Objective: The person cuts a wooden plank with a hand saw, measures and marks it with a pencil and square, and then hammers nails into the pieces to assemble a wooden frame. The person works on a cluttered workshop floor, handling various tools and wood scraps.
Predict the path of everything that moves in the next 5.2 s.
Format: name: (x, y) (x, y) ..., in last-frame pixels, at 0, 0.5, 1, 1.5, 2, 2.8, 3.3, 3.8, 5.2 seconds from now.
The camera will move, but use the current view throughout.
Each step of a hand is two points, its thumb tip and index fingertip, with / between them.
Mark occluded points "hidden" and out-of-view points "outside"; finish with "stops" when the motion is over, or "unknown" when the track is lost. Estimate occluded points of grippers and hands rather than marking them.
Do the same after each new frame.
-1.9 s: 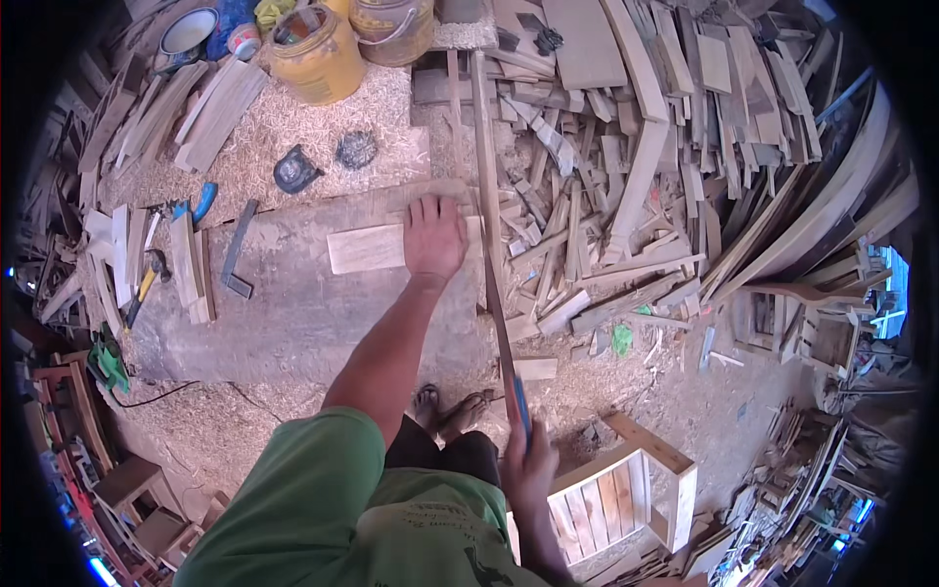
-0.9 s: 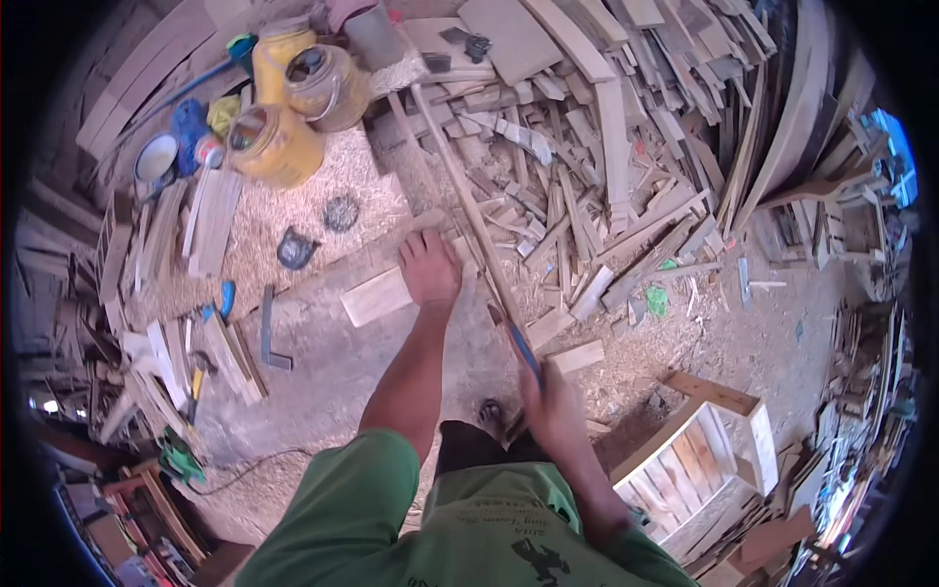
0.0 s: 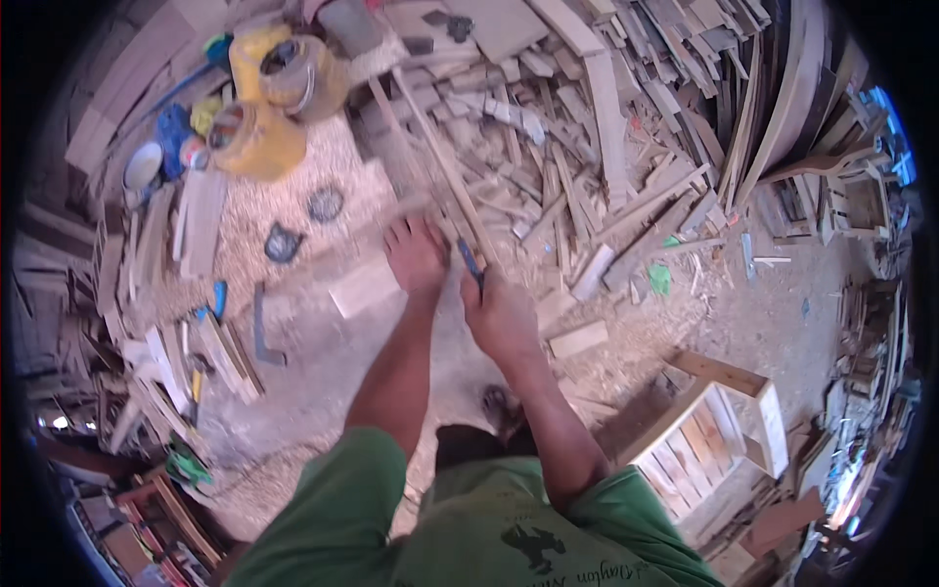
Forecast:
hand saw with orange and blue handle: (459, 244) (473, 256) (482, 265) (490, 253) (484, 233) hidden hidden (559, 275) (467, 254)
green electric planer: (188, 467) (188, 467) (188, 467) (188, 467) (188, 467) (195, 480) (147, 464) (118, 379) (140, 353)
left hand: (429, 225)/(419, 226) (432, 219)/(421, 220) (438, 222)/(428, 216) (446, 216)/(430, 207) (383, 305)/(354, 285) (223, 486)/(222, 492) (167, 469)/(159, 460) (137, 366)/(129, 359) (461, 265)/(419, 213)
right hand: (471, 286)/(486, 286) (481, 287)/(495, 292) (498, 293)/(505, 285) (517, 283)/(531, 284) (519, 272)/(532, 276) (445, 253)/(468, 238) (483, 248)/(501, 238) (543, 266)/(553, 258) (497, 308)/(504, 272)

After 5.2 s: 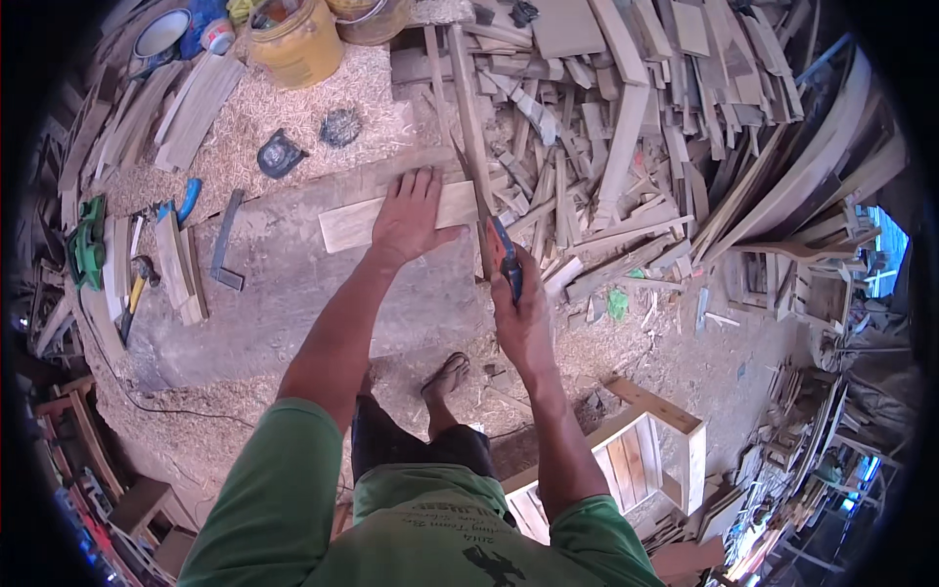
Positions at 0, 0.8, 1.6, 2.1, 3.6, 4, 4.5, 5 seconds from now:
hand saw with orange and blue handle: (489, 220) (486, 230) (521, 344) (517, 322) (429, 211) (421, 208) (409, 217) (409, 217)
longer pale wooden plank: (398, 217) (399, 214) (399, 215) (406, 210) (290, 311) (245, 318) stops
shorter pale wooden plank: (172, 261) (172, 261) (172, 261) (172, 261) (172, 261) (172, 261) (172, 249) (257, 318)
left hand: (462, 231)/(438, 167) (458, 229)/(435, 171) (457, 232)/(434, 174) (455, 233)/(436, 170) (265, 307)/(267, 327) (219, 309)/(197, 320) (204, 276)/(195, 278) (255, 329)/(252, 327)
right hand: (503, 282)/(519, 248) (495, 282)/(502, 285) (540, 422)/(546, 410) (534, 398)/(541, 390) (464, 309)/(452, 271) (432, 295)/(442, 253) unknown

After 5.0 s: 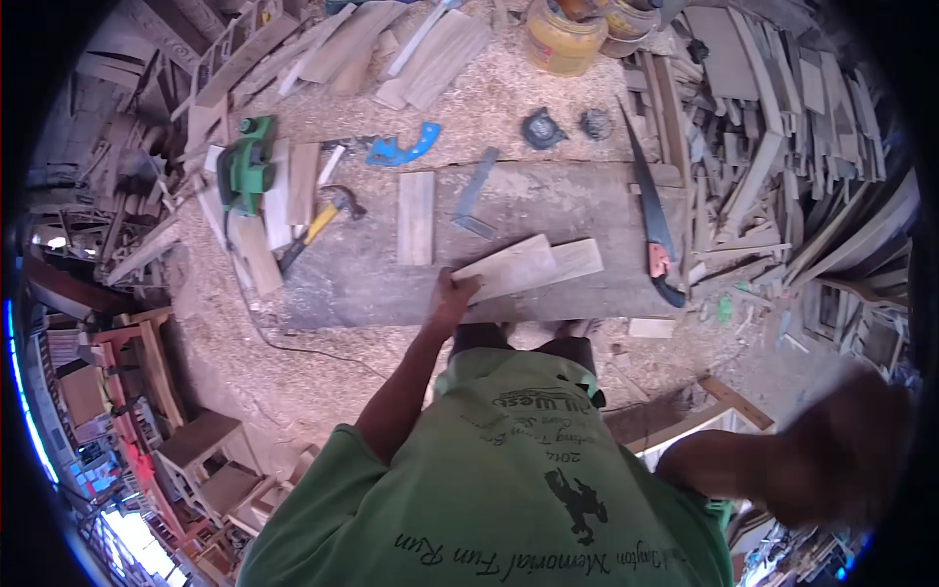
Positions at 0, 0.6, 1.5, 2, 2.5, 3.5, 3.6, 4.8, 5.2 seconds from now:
longer pale wooden plank: (558, 264) (525, 269) (532, 266) stops
yellow pencil: hidden (573, 238) (578, 243) (578, 243) (578, 243) (579, 248) (578, 247) (565, 265) (587, 293)
left hand: (478, 279)/(466, 276) (479, 273)/(459, 262) (476, 277)/(463, 276) (506, 278)/(496, 275) (501, 276)/(485, 274) (489, 279)/(473, 277) (491, 279)/(474, 277) (496, 279)/(441, 256) (509, 280)/(470, 248)

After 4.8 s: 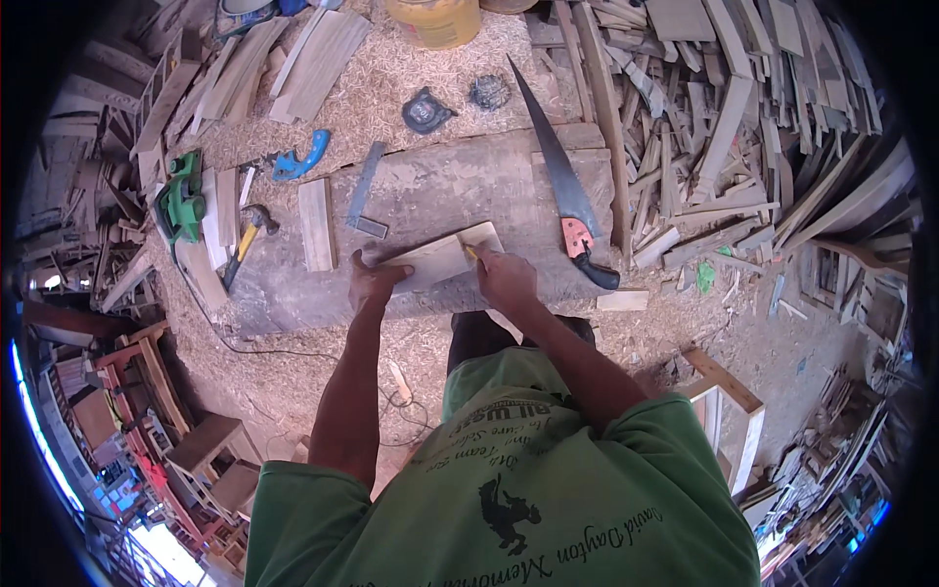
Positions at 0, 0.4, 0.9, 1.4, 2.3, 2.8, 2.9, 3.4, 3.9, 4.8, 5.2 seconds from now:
hand saw with orange and blue handle: (566, 183) (566, 183) (566, 183) (566, 183) (566, 183) (566, 183) (566, 183) (566, 183) (566, 183) (668, 208) (659, 232)
longer pale wooden plank: (452, 255) (452, 255) (452, 255) (452, 255) (452, 255) (452, 255) (452, 255) (452, 255) (441, 259) (573, 185) (576, 177)
shorter pale wooden plank: (424, 266) (430, 261) (301, 227) (287, 225) stops
metal try square: (362, 188) (362, 188) (362, 188) (420, 227) (462, 267) (464, 267) (464, 266) (407, 184) stops
yellow pencil: (472, 252) (500, 280) (533, 314) (567, 322) (508, 290) (475, 249) hidden hidden hidden hidden hidden
left hand: (408, 273)/(358, 254) (417, 273)/(377, 245) (354, 239)/(320, 228) (399, 225)/(388, 211) (447, 240)/(442, 220) (450, 240)/(442, 221) (450, 240)/(442, 221) (426, 233)/(405, 213) (431, 235)/(411, 212) (592, 204)/(589, 157) (606, 171)/(591, 138)
right hand: (482, 263)/(478, 251) (490, 265)/(490, 259) (534, 323)/(539, 307) (567, 333)/(572, 316) (515, 309)/(512, 290) (493, 271)/(486, 255) (503, 290)/(494, 277) outside unknown

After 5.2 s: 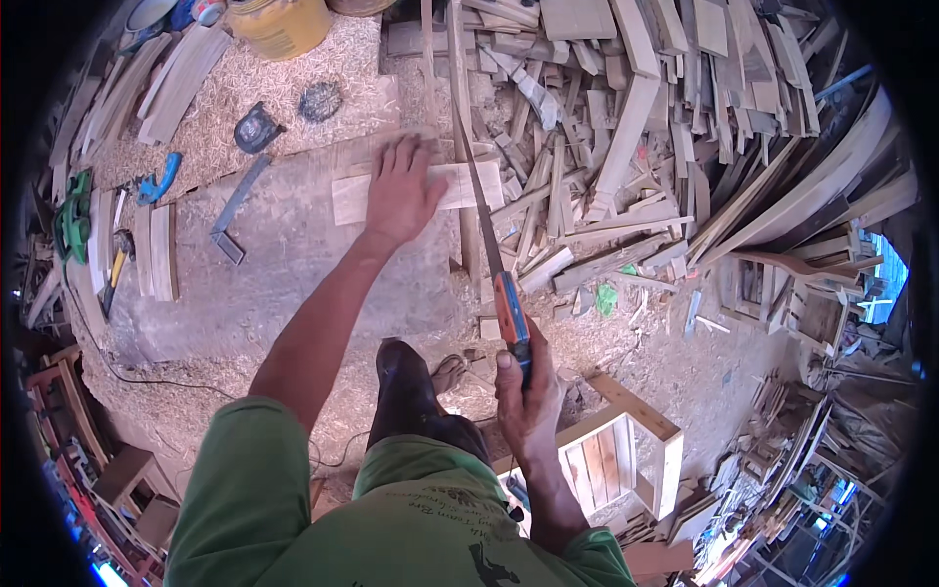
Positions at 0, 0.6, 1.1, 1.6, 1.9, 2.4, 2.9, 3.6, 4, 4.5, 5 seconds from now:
hand saw with orange and blue handle: (491, 249) (479, 237) (470, 193) (468, 189) (494, 292) (494, 291) (491, 289) (479, 241) (491, 304) (488, 311) (486, 311)
left hand: (446, 182)/(428, 144) (449, 163)/(419, 147) stops
right hand: (502, 356)/(526, 317) (504, 325)/(510, 302) (487, 261)/(489, 256) (490, 269)/(493, 266) (512, 374)/(516, 358) (514, 368)/(514, 360) (515, 365)/(513, 362) (490, 308)/(494, 307) (506, 371)/(509, 369) (503, 385)/(507, 377) (500, 390)/(506, 373)

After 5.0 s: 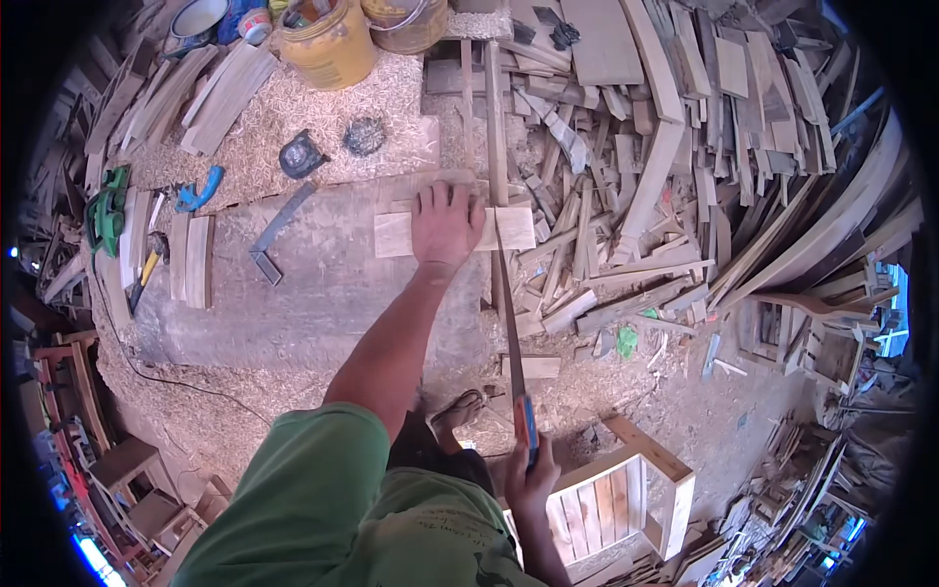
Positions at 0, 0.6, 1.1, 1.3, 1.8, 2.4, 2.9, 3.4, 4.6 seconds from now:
hand saw with orange and blue handle: (514, 349) (509, 300) (506, 298) (507, 285) (506, 286) (507, 358) (508, 357) (509, 361) (510, 300)
right hand: (521, 424)/(528, 409) (508, 374)/(517, 364) (506, 374)/(514, 364) (506, 354)/(510, 345) (507, 360)/(513, 348) (512, 431)/(517, 420) (512, 430)/(518, 411) (513, 442)/(519, 422) (517, 364)/(517, 373)

